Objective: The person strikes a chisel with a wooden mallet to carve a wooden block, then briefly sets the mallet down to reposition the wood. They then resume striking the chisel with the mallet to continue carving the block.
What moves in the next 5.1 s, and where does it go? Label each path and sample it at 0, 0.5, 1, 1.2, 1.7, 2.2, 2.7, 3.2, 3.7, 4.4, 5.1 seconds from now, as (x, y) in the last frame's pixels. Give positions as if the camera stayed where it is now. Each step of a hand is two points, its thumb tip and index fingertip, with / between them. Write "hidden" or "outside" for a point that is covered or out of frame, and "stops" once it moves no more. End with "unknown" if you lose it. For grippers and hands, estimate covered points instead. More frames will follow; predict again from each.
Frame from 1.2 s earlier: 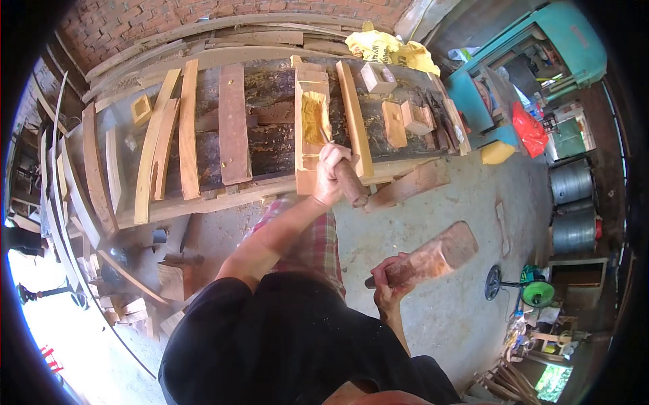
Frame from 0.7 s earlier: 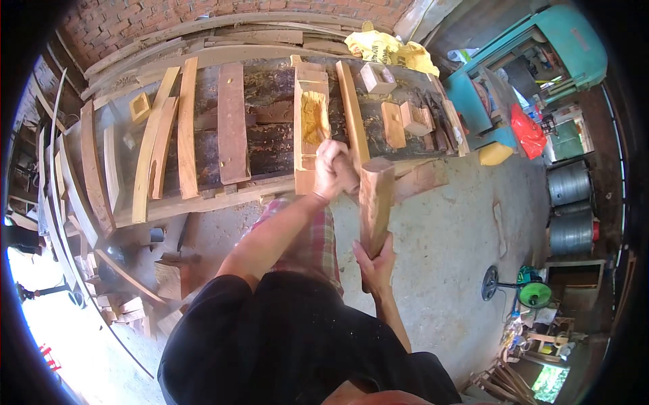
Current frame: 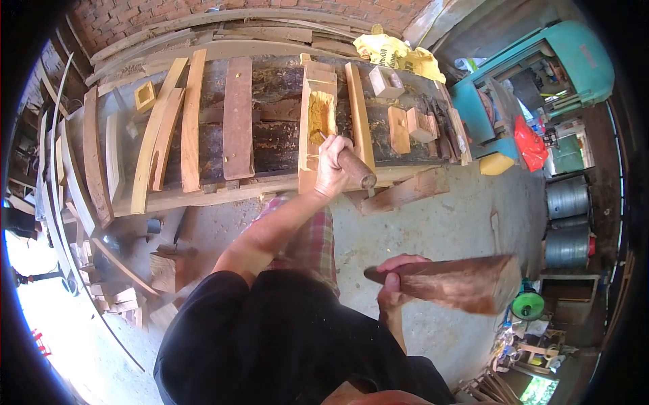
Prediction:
wooden-handled chisel: (349, 162) (339, 159) (335, 74) (340, 94) (337, 187) (338, 181) (337, 182) (335, 181) (333, 182) (332, 181) (348, 180)
club-shaped wooden mallet: (451, 282) (371, 211) (392, 238) (390, 238) (384, 239) (362, 231) (394, 244) (357, 238) (385, 239) (394, 261) (402, 241)
left hand: (356, 153)/(350, 150) (348, 151)/(344, 147) (361, 84)/(349, 86) (366, 105)/(356, 105) (353, 195)/(349, 182) (354, 188)/(349, 175) (353, 189)/(346, 175) (349, 186)/(344, 173) (346, 187)/(341, 174) (346, 179)/(340, 170) (361, 183)/(356, 173)
right hand: (375, 261)/(382, 253) (359, 237)/(375, 230) (371, 257)/(380, 254) (369, 260)/(378, 257) (358, 266)/(372, 256) (344, 265)/(368, 249) (354, 266)/(373, 250) (340, 269)/(359, 255) (349, 261)/(371, 249) (347, 263)/(368, 251) (364, 270)/(385, 257)

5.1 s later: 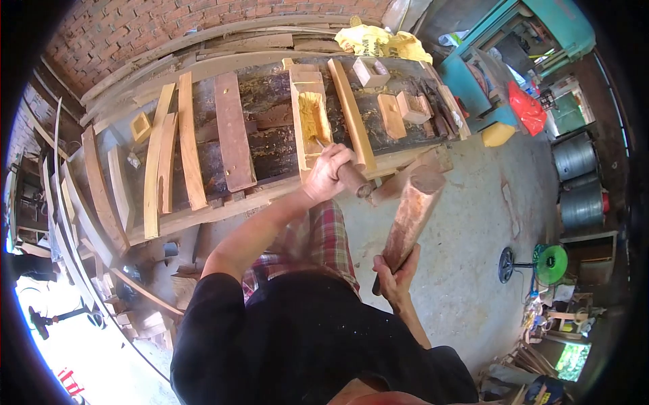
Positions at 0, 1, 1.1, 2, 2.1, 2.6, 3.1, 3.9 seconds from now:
club-shaped wooden mallet: (409, 224) (378, 219) (393, 222) (388, 216) (424, 252) (381, 215) (383, 223) (417, 222)
left hand: (360, 173)/(353, 164) (358, 173)/(350, 165) (359, 173)/(351, 164) (355, 170)/(348, 165) (354, 170)/(348, 164) (351, 169)/(344, 166) (347, 164)/(344, 159) (351, 164)/(345, 161)
right hand: (375, 258)/(395, 242) (366, 246)/(386, 231) (369, 248)/(390, 233) (369, 244)/(386, 231) (369, 249)/(387, 234) (360, 241)/(381, 228) (360, 241)/(381, 227) (384, 253)/(404, 236)

